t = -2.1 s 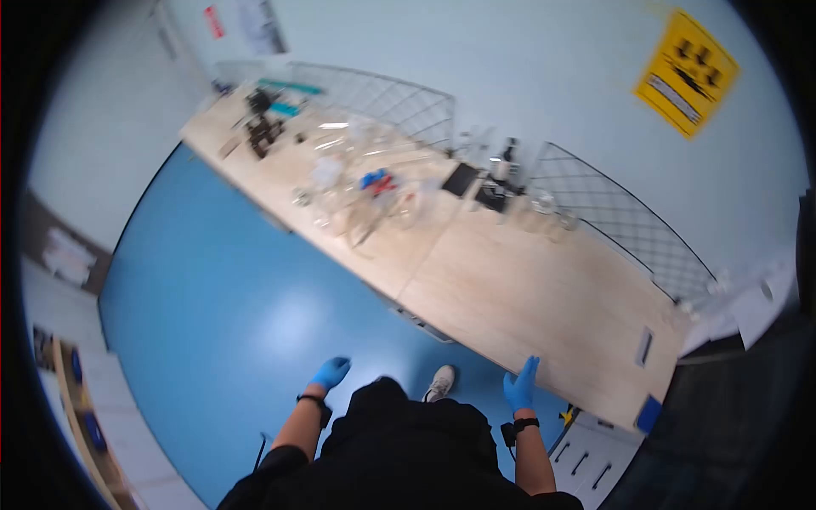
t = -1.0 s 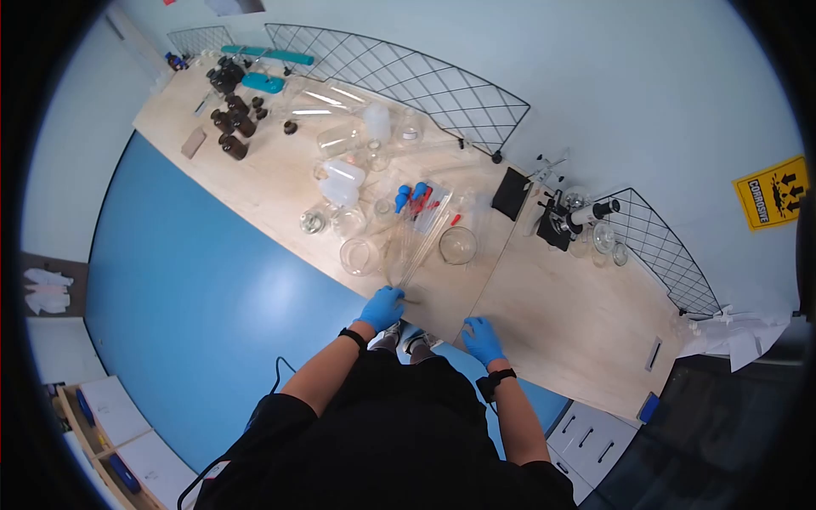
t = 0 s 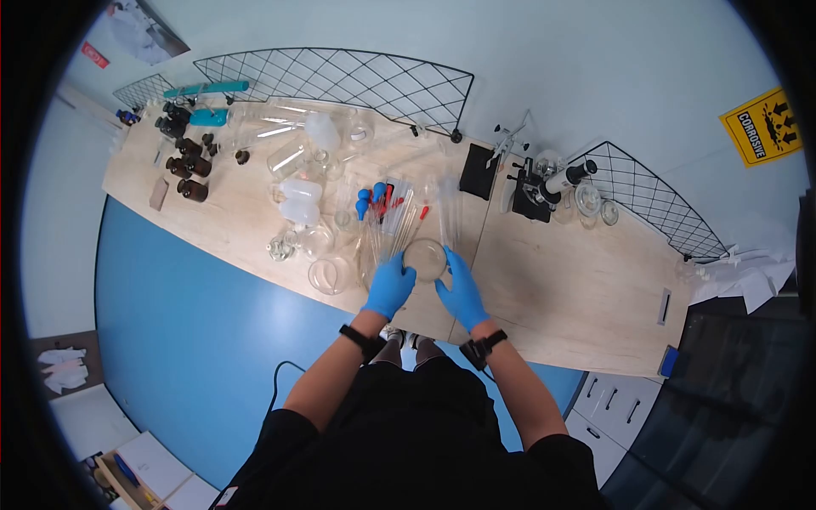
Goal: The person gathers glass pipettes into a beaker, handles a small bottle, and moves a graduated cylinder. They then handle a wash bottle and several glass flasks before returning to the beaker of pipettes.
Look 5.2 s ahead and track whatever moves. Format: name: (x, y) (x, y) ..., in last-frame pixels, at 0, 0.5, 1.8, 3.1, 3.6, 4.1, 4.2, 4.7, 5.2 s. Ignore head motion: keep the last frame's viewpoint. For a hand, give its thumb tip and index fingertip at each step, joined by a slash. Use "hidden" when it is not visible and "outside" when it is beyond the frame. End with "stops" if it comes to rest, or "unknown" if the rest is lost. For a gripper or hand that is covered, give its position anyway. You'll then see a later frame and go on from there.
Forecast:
glass beaker: (425, 260) (449, 309) (445, 295) stops
glass dropper with red bulb: (417, 227) (417, 227) (417, 227) (454, 273) (442, 274) stops
left hand: (410, 269)/(407, 255) (435, 301)/(435, 288) (404, 279)/(399, 279) (434, 294)/(428, 290) (407, 275)/(401, 273) (390, 263)/(386, 260) (385, 258)/(383, 255) (394, 252)/(387, 246) (399, 241)/(392, 244)
right hand: (438, 283)/(448, 247) (436, 325)/(456, 297) (500, 314)/(500, 302) (451, 277)/(451, 267) (441, 279)/(444, 259) (416, 286)/(411, 271) (417, 287)/(412, 272) (414, 289)/(410, 277) (425, 289)/(418, 279)

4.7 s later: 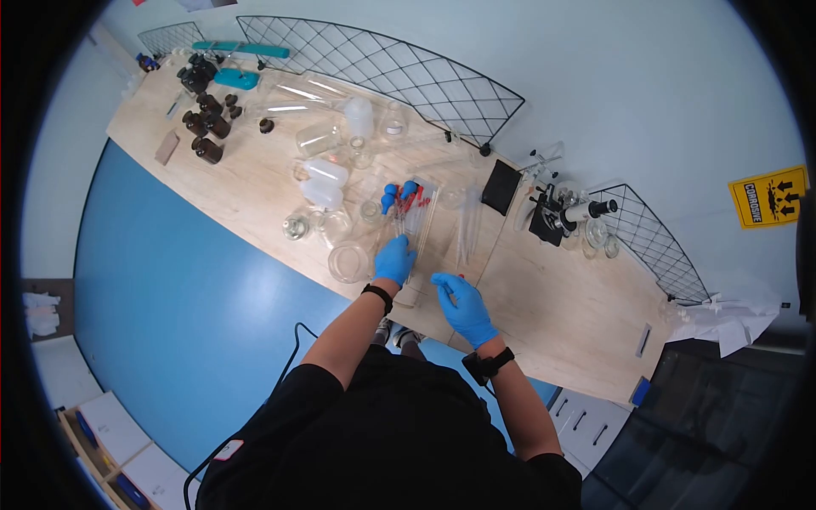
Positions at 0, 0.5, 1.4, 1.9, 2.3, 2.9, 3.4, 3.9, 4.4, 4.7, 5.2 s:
glass dropper with red bulb: hidden hidden (429, 213) (441, 231) (495, 260) (507, 284) (484, 282) (488, 286) stops
left hand: (412, 250)/(406, 243) (418, 240)/(409, 242) (424, 240)/(415, 237) (425, 263)/(413, 259) (456, 301)/(463, 291) (460, 279)/(455, 263) (474, 287)/(476, 276) (472, 284)/(475, 277) (470, 286)/(472, 279) stops
right hand: (441, 290)/(438, 278) (450, 291)/(445, 281) (463, 298)/(459, 287) (456, 282)/(460, 264) (496, 258)/(503, 236) (505, 287)/(514, 271) (481, 285)/(487, 271) (485, 289)/(492, 275) (483, 291)/(489, 278) (488, 294)/(493, 285) (483, 290)/(489, 277)

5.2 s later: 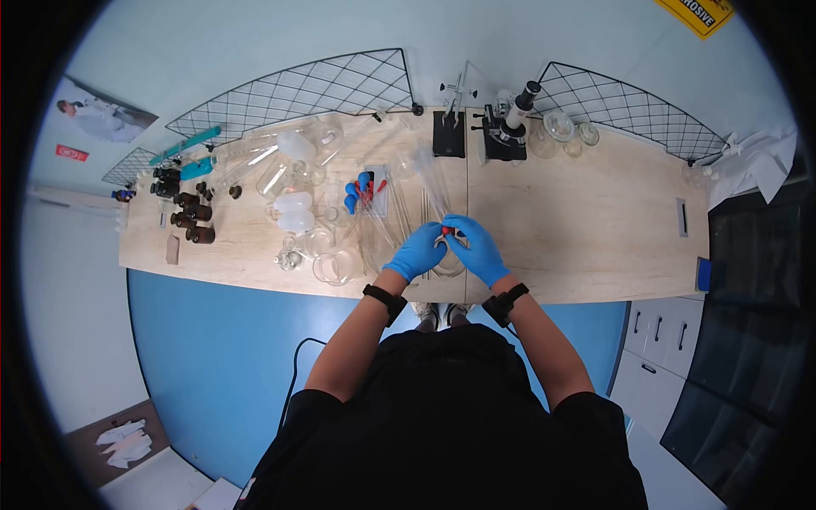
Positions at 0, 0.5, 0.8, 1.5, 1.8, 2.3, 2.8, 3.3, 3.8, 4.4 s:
glass dropper with dark red bulb: hidden hidden hidden hidden hidden hidden hidden (374, 203) (378, 203) (398, 184)
left hand: (445, 240)/(448, 233) (443, 238)/(438, 233) (444, 239)/(438, 234) (406, 279)/(407, 275) (388, 274)/(386, 271) (393, 237)/(389, 245) (369, 229)/(378, 238) (383, 252)/(382, 262) (389, 250)/(387, 251) (401, 251)/(404, 247)
right hand: (449, 236)/(448, 221) (446, 234)/(443, 219) (446, 233)/(446, 219) (470, 252)/(465, 248) (419, 259)/(410, 255) (391, 252)/(393, 239) (380, 228)/(384, 222) (382, 230)/(384, 227) (378, 230)/(381, 227) (396, 207)/(399, 192)

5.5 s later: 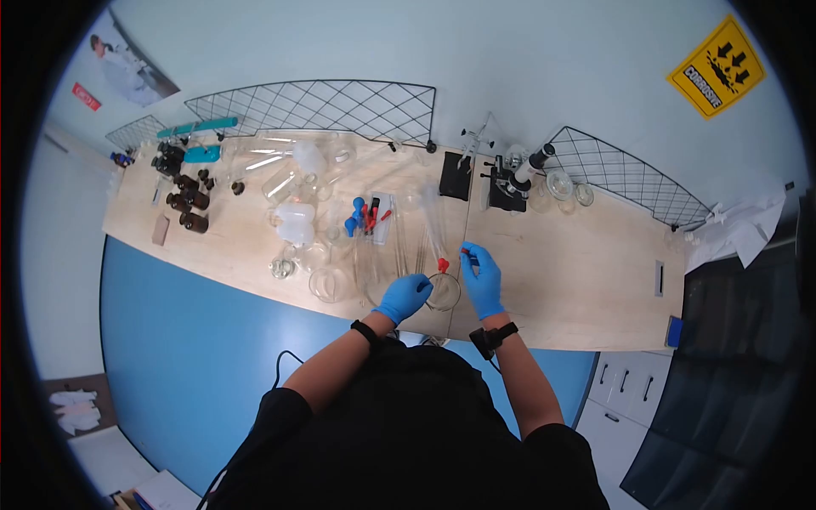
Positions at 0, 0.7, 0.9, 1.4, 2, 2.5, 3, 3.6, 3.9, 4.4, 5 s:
glass dropper with dark red bulb: (371, 232) (371, 232) (371, 232) (373, 237) (399, 225) (484, 255) (464, 270) stops
left hand: (430, 286)/(427, 286) (393, 285)/(389, 284) (385, 279)/(376, 275) (379, 279)/(377, 279) (388, 286)/(385, 283) (447, 285)/(445, 280) (445, 291)/(440, 290) (413, 293)/(411, 291) (386, 289)/(382, 283) (383, 290)/(370, 276) (383, 282)/(380, 275)
right hand: (466, 256)/(467, 245) (458, 269)/(464, 254) (406, 283)/(403, 272) (382, 273)/(381, 264) (391, 241)/(392, 230) (480, 259)/(498, 236) (461, 275)/(469, 258) (472, 287)/(478, 274) (397, 289)/(393, 280) (379, 267)/(375, 254) (384, 266)/(387, 263)

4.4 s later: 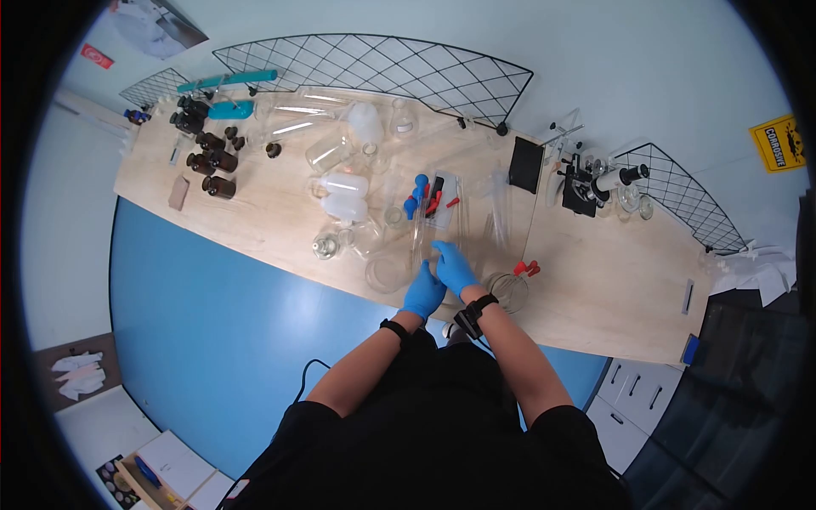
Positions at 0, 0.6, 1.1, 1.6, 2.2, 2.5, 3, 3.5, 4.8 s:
glass dropper with red bulb: (436, 219) (440, 219) (445, 228) (476, 236) (568, 276) (546, 278) (538, 280) stops
glass dropper with red bulb: (447, 208) (447, 208) (447, 208) (447, 208) (447, 208) (447, 208) (447, 208) (447, 208) (464, 201)
left hand: (442, 282)/(426, 263) (443, 273)/(438, 264) (447, 254)/(452, 255) (460, 271)/(464, 270) (531, 294)/(528, 288) (519, 294)/(514, 291) (498, 299)/(500, 293) (442, 267)/(434, 252) (448, 263)/(442, 249)
right hand: (439, 256)/(435, 241) (444, 255)/(446, 251) (450, 259)/(455, 248) (467, 268)/(473, 259) (568, 279)/(579, 265) (546, 281)/(554, 269) (543, 291)/(551, 281) (452, 274)/(448, 268) (450, 218)/(459, 200)

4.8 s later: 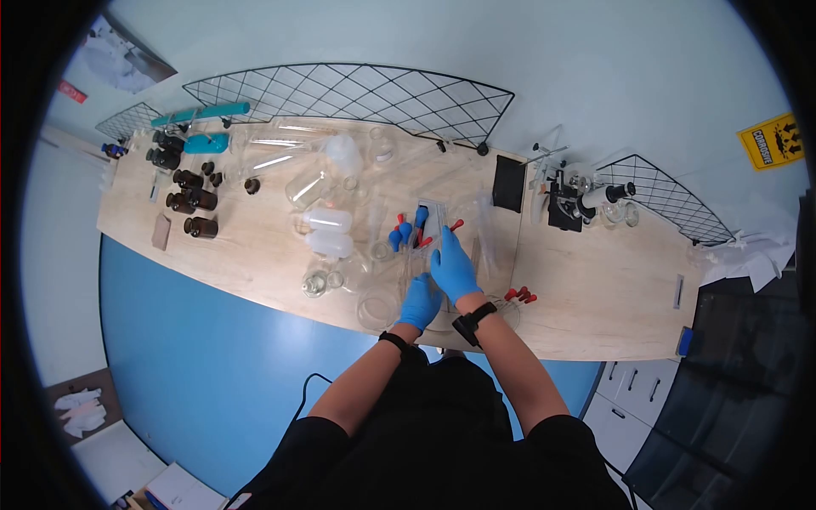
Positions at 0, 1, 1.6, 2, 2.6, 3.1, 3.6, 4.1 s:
glass dropper with red bulb: (450, 231) (570, 321) (555, 311) (544, 312) (535, 310) stops
glass dropper with red bulb: (421, 249) (421, 249) (421, 249) (421, 249) (421, 249) (420, 246) (437, 250) (516, 283)
left hand: (438, 291)/(431, 277) (515, 334)/(518, 328) (512, 328)/(509, 321) (505, 325)/(502, 323) (463, 313)/(464, 308) (435, 292)/(428, 276) (435, 288)/(426, 272) (482, 303)/(486, 287)
right hand: (437, 250)/(444, 230) (565, 327)/(571, 321) (556, 311)/(562, 299) (541, 312)/(550, 301) (514, 329)/(516, 322) (429, 246)/(427, 234) (458, 240)/(457, 237) (532, 287)/(535, 277)

